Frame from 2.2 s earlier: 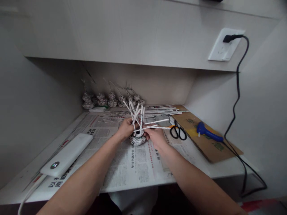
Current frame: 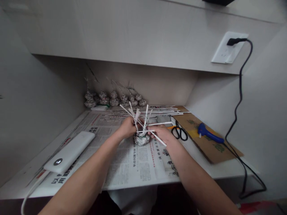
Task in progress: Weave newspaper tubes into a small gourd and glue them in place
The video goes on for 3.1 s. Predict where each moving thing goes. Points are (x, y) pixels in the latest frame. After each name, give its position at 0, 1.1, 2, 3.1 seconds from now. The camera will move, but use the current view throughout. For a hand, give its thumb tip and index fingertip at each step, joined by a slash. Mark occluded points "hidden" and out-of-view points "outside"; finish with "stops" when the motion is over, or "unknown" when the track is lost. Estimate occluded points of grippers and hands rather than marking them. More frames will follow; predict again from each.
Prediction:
left hand: (144, 127)/(145, 127) (146, 127)/(145, 121) (143, 127)/(142, 126) (141, 128)/(141, 127)

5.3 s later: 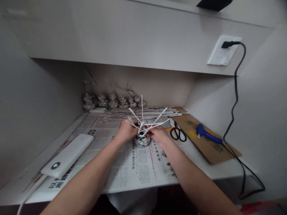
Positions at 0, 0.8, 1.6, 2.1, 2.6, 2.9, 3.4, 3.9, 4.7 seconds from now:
left hand: (140, 127)/(141, 128) (141, 126)/(142, 127) (144, 129)/(144, 126) (143, 126)/(143, 126) (145, 128)/(144, 126) (146, 126)/(144, 125) (144, 124)/(142, 124) (145, 126)/(142, 125) (140, 123)/(142, 123)

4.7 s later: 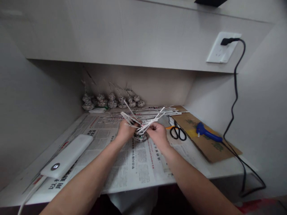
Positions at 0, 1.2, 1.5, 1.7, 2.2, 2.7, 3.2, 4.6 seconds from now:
woven newspaper gourd with loose tube ends: (141, 136) (142, 136) (145, 140) (146, 140) (145, 142) stops
left hand: (139, 123)/(141, 123) (145, 125)/(143, 125) (146, 127)/(144, 126) (148, 127)/(145, 126) (148, 129)/(145, 127) (148, 128)/(148, 128) (146, 130)/(146, 130) (144, 128)/(144, 128)
right hand: (144, 126)/(145, 128) (147, 125)/(148, 125) (148, 125)/(147, 125) (149, 122)/(150, 124) (149, 125)/(149, 125) (149, 125)/(148, 124) unknown

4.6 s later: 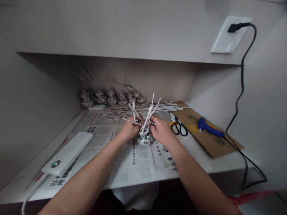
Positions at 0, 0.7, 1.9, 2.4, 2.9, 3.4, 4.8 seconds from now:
left hand: (144, 124)/(144, 124) (143, 123)/(141, 120) (144, 122)/(143, 119) (147, 123)/(144, 121) (144, 122)/(145, 120) (141, 124)/(146, 122) (140, 130)/(142, 125)
right hand: (153, 125)/(147, 121) (151, 122)/(146, 123) (146, 127)/(143, 124) (148, 123)/(147, 123) (149, 122)/(150, 121) (148, 119)/(150, 121) (147, 127)/(148, 121)

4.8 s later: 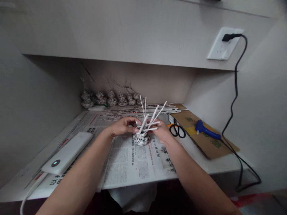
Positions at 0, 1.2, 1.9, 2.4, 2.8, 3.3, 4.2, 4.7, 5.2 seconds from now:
left hand: (139, 131)/(142, 126) (146, 126)/(144, 124) (146, 127)/(144, 122) (146, 127)/(144, 121) (148, 129)/(146, 122) (150, 130)/(149, 127) (144, 124)/(141, 123) (141, 124)/(141, 123) (145, 124)/(142, 123)

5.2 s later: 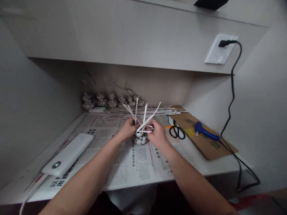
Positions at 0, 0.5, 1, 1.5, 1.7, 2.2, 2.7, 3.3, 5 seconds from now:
woven newspaper gourd with loose tube ends: (141, 137) (141, 136) (141, 136) (139, 135) (137, 132) (139, 132) (139, 133) (140, 134) (139, 136)
left hand: (145, 126)/(143, 124) (143, 125)/(144, 124) (140, 124)/(143, 122) (138, 124)/(141, 122) (137, 120)/(138, 119) (139, 120)/(139, 120) (140, 120)/(140, 120) (141, 122)/(140, 121) (139, 124)/(143, 123)
right hand: (147, 127)/(147, 127) (144, 124)/(147, 123) (148, 123)/(150, 123) (143, 124)/(143, 124) (142, 120)/(141, 119) (142, 120)/(142, 121) (145, 122)/(143, 121) (145, 123)/(144, 122) (144, 124)/(144, 124)

